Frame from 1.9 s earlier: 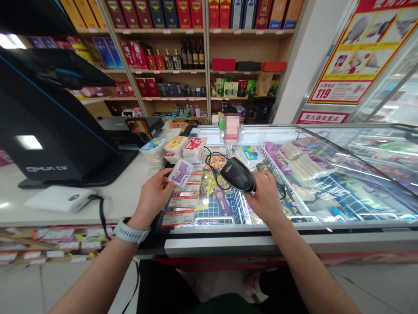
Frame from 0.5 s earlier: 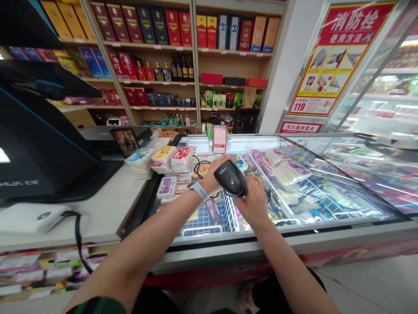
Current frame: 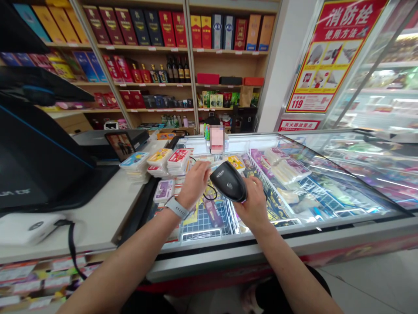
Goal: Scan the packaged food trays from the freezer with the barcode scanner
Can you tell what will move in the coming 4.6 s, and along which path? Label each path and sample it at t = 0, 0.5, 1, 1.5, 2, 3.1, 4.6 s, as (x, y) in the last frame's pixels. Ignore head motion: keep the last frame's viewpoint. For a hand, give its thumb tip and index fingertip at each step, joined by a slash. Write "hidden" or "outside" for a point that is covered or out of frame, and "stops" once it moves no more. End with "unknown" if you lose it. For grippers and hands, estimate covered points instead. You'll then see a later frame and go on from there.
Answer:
black barcode scanner: (229, 181) (222, 184) (221, 184) (222, 183) (224, 182) (224, 183) (220, 187)
blue-label food tray: (204, 160) (198, 167) (201, 169) (166, 187) (162, 189) stops
yellow-label food tray: (236, 163) (236, 163) (236, 163) (236, 163) (236, 163) (236, 163) (193, 169)
left hand: (211, 171)/(213, 167) (195, 178)/(194, 177) (198, 180)/(195, 180) (156, 197)/(159, 191) (207, 170)/(212, 163) (217, 159)/(218, 152) (179, 169)/(201, 166)
right hand: (236, 194)/(234, 186) (230, 196)/(228, 190) (228, 197)/(227, 192) (230, 196)/(228, 190) (233, 195)/(231, 188) (233, 194)/(231, 187) (227, 198)/(227, 192)

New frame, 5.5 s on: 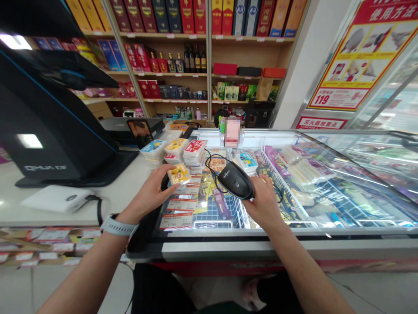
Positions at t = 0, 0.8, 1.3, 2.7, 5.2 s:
black barcode scanner: (236, 180) (240, 178) (239, 179) (228, 188) (241, 178)
blue-label food tray: (246, 160) (246, 160) hidden (208, 168) (171, 175)
purple-label food tray: hidden hidden (245, 162) (245, 162) (229, 160)
left hand: (179, 184)/(177, 167) (242, 173)/(247, 164) unknown
right hand: (244, 193)/(241, 185) (248, 191)/(247, 183) (246, 191)/(245, 183) (240, 198)/(234, 189) (249, 191)/(248, 183)

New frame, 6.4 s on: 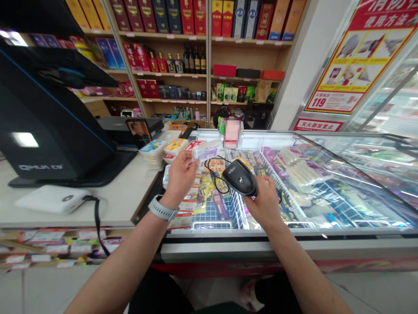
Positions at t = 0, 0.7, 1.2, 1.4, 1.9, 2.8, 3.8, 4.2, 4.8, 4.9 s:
black barcode scanner: (240, 177) (245, 174) (258, 170) (260, 172) (259, 179) (257, 180) (255, 174) (256, 174) (262, 175) (262, 175)
purple-label food tray: (206, 150) (175, 167) (175, 172) stops
yellow-label food tray: (244, 163) (242, 161) (240, 160) (240, 160) (225, 167) (231, 150) (229, 149) (228, 148) (174, 160) (174, 162)
left hand: (200, 162)/(196, 158) (182, 186)/(189, 174) (248, 177)/(246, 162) (249, 175)/(245, 166) (224, 174)/(226, 160) (226, 151)/(228, 150) unknown
right hand: (245, 190)/(246, 184) (252, 187)/(252, 182) (263, 183)/(264, 176) (268, 185)/(268, 178) (265, 191)/(264, 185) (263, 192)/(262, 187) (263, 187)/(262, 181) (264, 188)/(263, 181) (267, 189)/(268, 181) (268, 189)/(269, 180)

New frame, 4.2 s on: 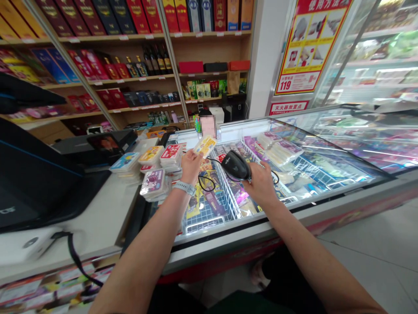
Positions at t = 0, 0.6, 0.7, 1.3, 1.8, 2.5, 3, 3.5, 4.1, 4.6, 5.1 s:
black barcode scanner: (236, 165) (241, 165) (241, 164) (243, 164) (243, 164) (239, 165) (239, 165) (241, 164) (243, 165) (246, 172) (268, 169)
yellow-label food tray: (206, 146) (150, 170) (151, 173) (153, 178) (153, 178) (153, 178) (153, 178) (153, 178) hidden hidden hidden
red-label food tray: (222, 158) (222, 158) (222, 158) (224, 157) (226, 156) (211, 146) (211, 146) (204, 153) (150, 172) stops
left hand: (204, 152)/(202, 151) (147, 182)/(152, 172) (152, 186)/(156, 177) (232, 168)/(228, 159) (228, 162)/(228, 164) (205, 152)/(203, 152) (204, 153)/(202, 152) (199, 153)/(198, 151) (153, 187)/(158, 182) (221, 177)/(223, 169) (287, 166)/(302, 150)
right hand: (245, 177)/(243, 170) (248, 177)/(247, 169) (249, 177)/(248, 168) (249, 175)/(249, 168) (251, 176)/(250, 168) (247, 176)/(246, 169) (248, 176)/(247, 169) (250, 176)/(249, 168) (251, 177)/(250, 168) (254, 183)/(253, 173) (273, 180)/(276, 167)

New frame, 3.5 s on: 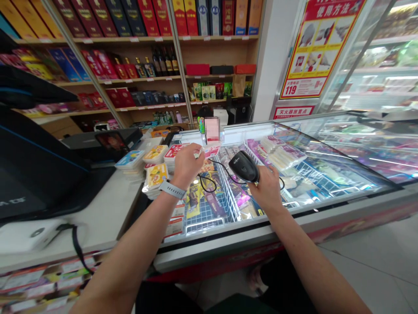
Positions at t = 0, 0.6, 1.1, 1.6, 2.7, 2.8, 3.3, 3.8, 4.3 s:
black barcode scanner: (244, 167) (245, 167) (248, 175) (270, 173) (271, 173) (270, 173) (256, 173) (246, 175) (245, 173)
red-label food tray: (208, 154) (154, 170) stops
purple-label food tray: hidden hidden hidden hidden (254, 145) (253, 144) (243, 148) (216, 150) (217, 152)
left hand: (202, 154)/(202, 151) (156, 185)/(161, 180) (223, 178)/(225, 170) (290, 171)/(306, 156) (250, 162)/(254, 158) (249, 158)/(250, 149) (241, 157)/(239, 150) (210, 158)/(213, 155) (207, 157)/(214, 156)
right hand: (252, 178)/(251, 171) (253, 180)/(252, 171) (256, 186)/(256, 176) (275, 184)/(279, 171) (274, 183)/(279, 172) (274, 184)/(277, 172) (263, 185)/(265, 175) (253, 185)/(253, 178) (253, 184)/(253, 176)

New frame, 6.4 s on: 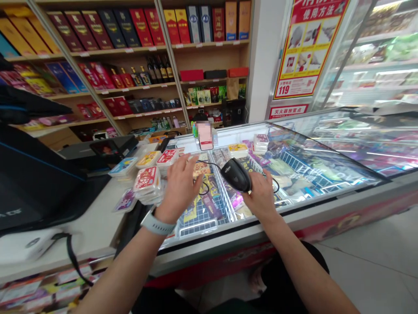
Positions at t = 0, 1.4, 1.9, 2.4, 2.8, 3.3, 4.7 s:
yellow-label food tray: (238, 148) (219, 143) (213, 148) (213, 148) (209, 139) (94, 184) (122, 198)
left hand: (204, 177)/(202, 160) (211, 145)/(217, 149) (204, 150)/(210, 153) (204, 150)/(209, 153) (199, 146)/(204, 144) (104, 201)/(91, 199) (226, 164)/(225, 152)

